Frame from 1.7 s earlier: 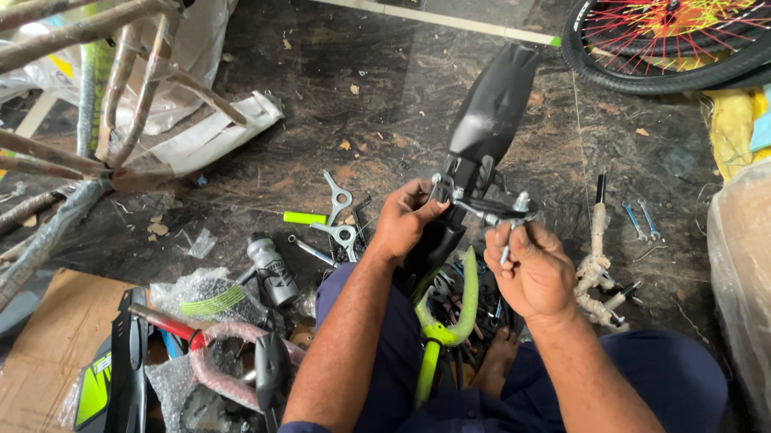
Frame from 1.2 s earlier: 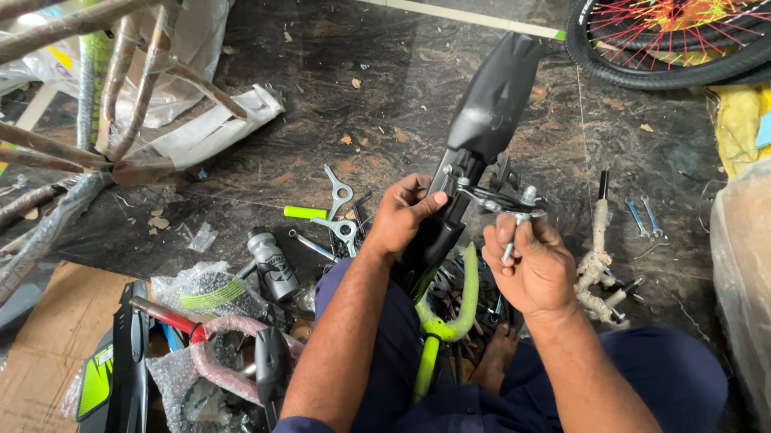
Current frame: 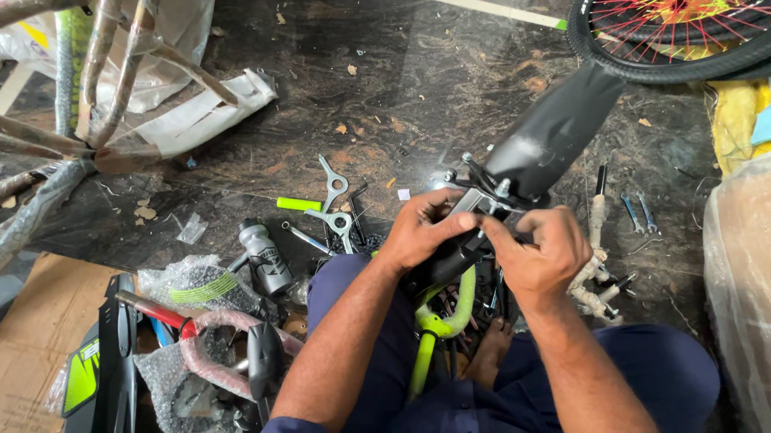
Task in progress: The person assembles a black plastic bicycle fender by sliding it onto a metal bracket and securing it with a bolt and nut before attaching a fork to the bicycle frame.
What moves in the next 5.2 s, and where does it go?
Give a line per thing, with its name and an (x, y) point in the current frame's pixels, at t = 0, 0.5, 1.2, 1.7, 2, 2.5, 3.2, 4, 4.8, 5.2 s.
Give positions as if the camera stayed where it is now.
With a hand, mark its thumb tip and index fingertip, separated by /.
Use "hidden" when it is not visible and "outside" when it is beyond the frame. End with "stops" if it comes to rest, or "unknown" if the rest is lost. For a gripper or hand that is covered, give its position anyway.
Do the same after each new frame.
black plastic bicycle fender: (482, 210) (458, 205) (415, 212) (391, 268) (402, 262) (391, 284) (390, 282) (392, 285) (392, 293) (385, 294)
metal brake caliper bracket with bolt: (494, 196) (467, 182) (394, 197) (344, 256) (341, 237) (272, 252) (292, 272) (298, 268) (289, 277) (286, 274)
left hand: (468, 222)/(471, 202) (471, 205)/(460, 186) (422, 221)/(421, 215) (364, 285)/(318, 260) (344, 264)/(330, 260) (272, 270)/(251, 256) (286, 302)/(279, 287) (294, 308)/(311, 261) (316, 285)/(271, 253) (310, 283)/(280, 255)
right hand: (482, 215)/(522, 225) (505, 216)/(526, 205) (444, 261)/(484, 211) (422, 314)/(446, 261) (434, 313)/(454, 259) (421, 321)/(436, 260) (422, 317)/(420, 258) (421, 316)/(417, 261) (410, 321)/(421, 275) (398, 322)/(414, 283)

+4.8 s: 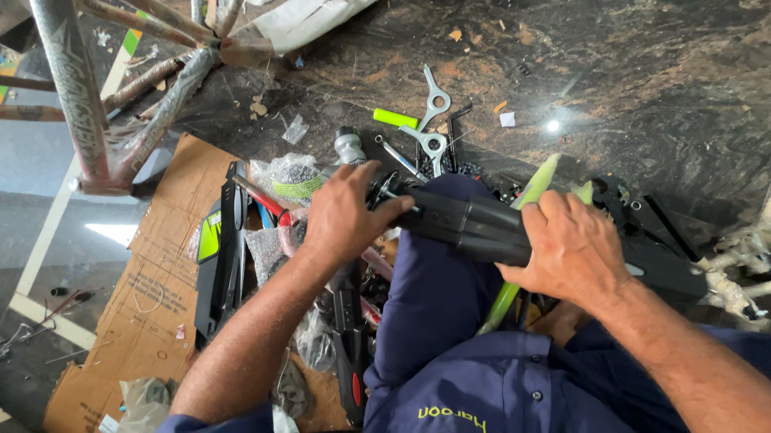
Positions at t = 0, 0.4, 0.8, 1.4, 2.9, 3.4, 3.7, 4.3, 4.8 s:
black plastic bicycle fender: (492, 232) (483, 231) (479, 232) (473, 239) (465, 232) (454, 232) (452, 226) (461, 199) (575, 200)
metal brake caliper bracket with bolt: (383, 192) (381, 188) (374, 195) (374, 197) (404, 174) (410, 190) (411, 189) (391, 147) (519, 132)
left hand: (410, 207)/(368, 163) (404, 202)/(377, 166) (380, 220)/(356, 171) (385, 223)/(356, 188) (406, 207)/(371, 178) (401, 203)/(378, 193) (410, 220)/(375, 193) (400, 171)/(370, 148) (524, 152)/(507, 113)
right hand: (504, 265)/(532, 220) (490, 263)/(521, 227) (485, 261)/(516, 234) (478, 278)/(514, 236) (430, 174)/(434, 142) (419, 183)/(426, 160) (424, 179)/(434, 162) (468, 268)/(520, 189) (595, 234)/(613, 209)

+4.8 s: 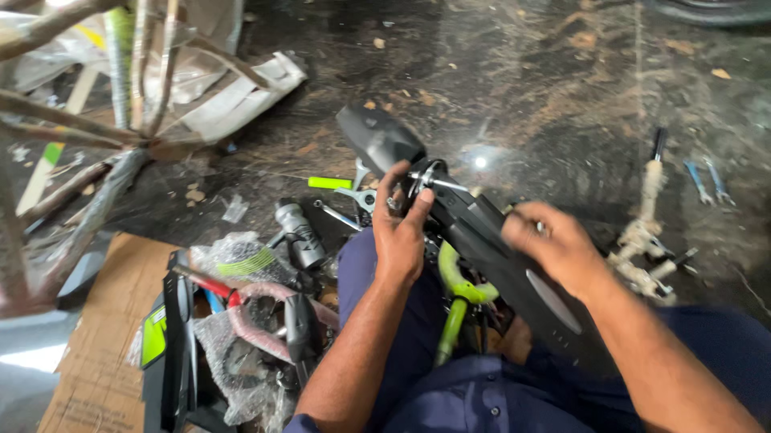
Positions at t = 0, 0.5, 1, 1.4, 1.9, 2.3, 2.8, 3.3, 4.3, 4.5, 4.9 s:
black plastic bicycle fender: (476, 229) (483, 230) (477, 229) (472, 228) (471, 227) (475, 231) (439, 200) (345, 151) (397, 194) (431, 206) (429, 205)
metal brake caliper bracket with bolt: (419, 183) (451, 204) (454, 207) (455, 207) (456, 206) (463, 214) (418, 190) (299, 155) (375, 193) (419, 208) (429, 207)
neon green bicycle fork: (464, 291) (464, 291) (464, 291) (464, 291) (464, 291) (464, 291) (474, 302) (630, 278) (653, 228) (603, 235) (597, 241)
small metal nut: (540, 226) (521, 221) (509, 214) hidden hidden hidden hidden hidden hidden hidden hidden
left hand: (426, 198)/(407, 170) (460, 214)/(446, 188) (464, 220)/(451, 194) (464, 218)/(449, 192) (464, 218)/(450, 191) (471, 225)/(461, 196) (428, 202)/(408, 179) (314, 163)/(284, 149) (386, 207)/(362, 183) (426, 217)/(406, 194) (438, 217)/(421, 194)
right hand: (501, 254)/(511, 231) (528, 215)/(518, 205) (511, 220)/(504, 212) (502, 223)/(494, 210) (501, 222)/(492, 212) (481, 222)/(482, 206) (460, 342)/(446, 328) (691, 278)/(700, 269) (708, 208)/(718, 198) (631, 217)/(643, 207) (634, 214)/(634, 206)

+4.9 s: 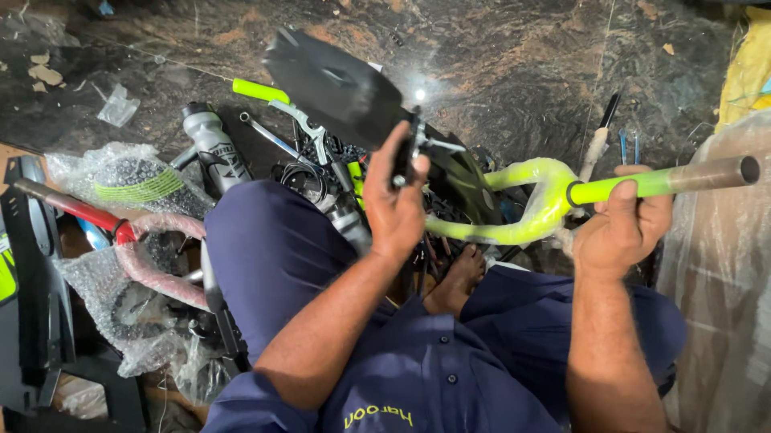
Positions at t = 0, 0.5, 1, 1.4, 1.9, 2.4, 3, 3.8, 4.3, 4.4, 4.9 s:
black plastic bicycle fender: (416, 142) (407, 163) (471, 172) (467, 173) (470, 167) (465, 166) (470, 166) (464, 165) stops
metal brake caliper bracket with bolt: (414, 144) (394, 157) (497, 186) (494, 185) (473, 170) (445, 155) stops
neon green bicycle fork: (557, 197) (550, 190) (542, 192) (537, 192) (492, 179) (469, 164) stops
small metal nut: hidden hidden hidden hidden hidden hidden hidden (526, 209) (515, 192) stops
left hand: (425, 159)/(406, 126) (405, 164)/(384, 140) (495, 207)/(487, 172) (497, 208)/(491, 174) (503, 218)/(472, 152) (479, 192)/(448, 135) stops
right hand: (627, 183)/(625, 173) (609, 167)/(605, 168) (601, 180)/(595, 183) (595, 179)/(590, 179) (521, 169)/(523, 148) (515, 176)/(509, 170) (494, 173)/(498, 167) (534, 215)/(521, 180) (526, 194)/(520, 184) (520, 185)/(519, 174) (529, 197)/(519, 170)

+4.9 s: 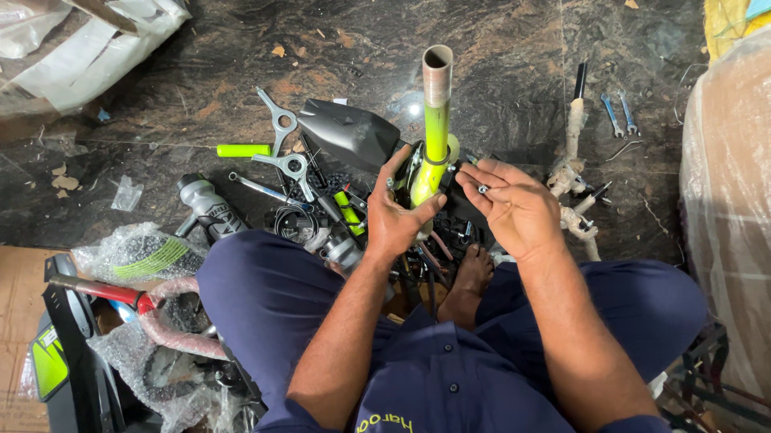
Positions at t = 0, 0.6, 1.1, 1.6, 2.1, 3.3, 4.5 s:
black plastic bicycle fender: (424, 172) (427, 174) (428, 175) (429, 175) (429, 178) (431, 178) (440, 181)
small metal nut: (483, 190) (479, 192) (466, 182) (453, 171) hidden hidden (453, 167)
right hand: (497, 189)/(481, 165) (488, 185)/(484, 173) (458, 176)/(462, 166) (453, 187)/(461, 162) (473, 184)/(470, 169) (453, 168)/(465, 177) (455, 173)/(468, 163)

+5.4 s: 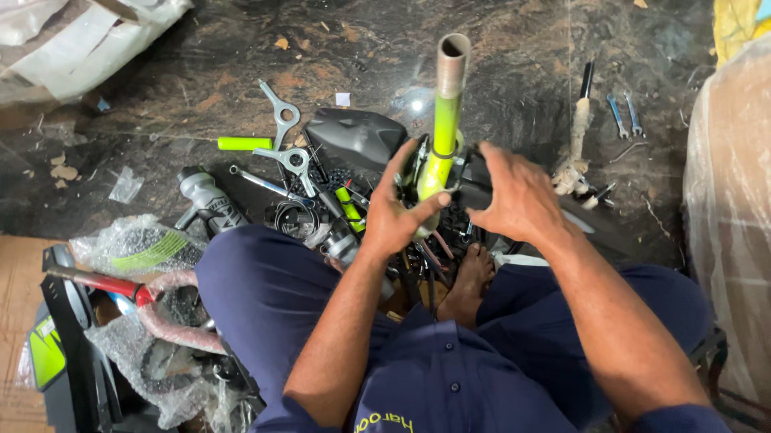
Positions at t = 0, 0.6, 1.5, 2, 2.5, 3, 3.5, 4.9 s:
black plastic bicycle fender: (464, 180) (463, 184) (459, 175) (458, 172) (441, 183) (449, 197) (445, 219) (450, 194)
metal brake caliper bracket with bolt: (416, 162) (404, 165) (393, 159) (383, 159) (369, 164) (387, 166) (391, 173) (407, 175)
neon green bicycle fork: (437, 167) (426, 172) (415, 163) (405, 161) (395, 165) (411, 173) (410, 184) (429, 185)
small metal nut: (459, 161) (448, 163) (437, 157) (426, 154) (415, 160) (431, 169) hidden hidden
long silver ring spanner: hidden hidden hidden hidden hidden (430, 291) (491, 113) (562, 185)
left hand: (448, 197)/(411, 138) (436, 193)/(403, 140) (425, 183)/(392, 132) (414, 186)/(381, 134) (399, 186)/(375, 132) (414, 195)/(398, 137) (409, 205)/(403, 146) (437, 206)/(414, 151)
right hand: (472, 214)/(486, 143) (462, 219)/(471, 143) (431, 160)/(445, 152) (451, 243)/(468, 230) (431, 235)/(430, 221) (439, 299)/(443, 297) (460, 183)/(466, 179) (516, 191)/(511, 177)

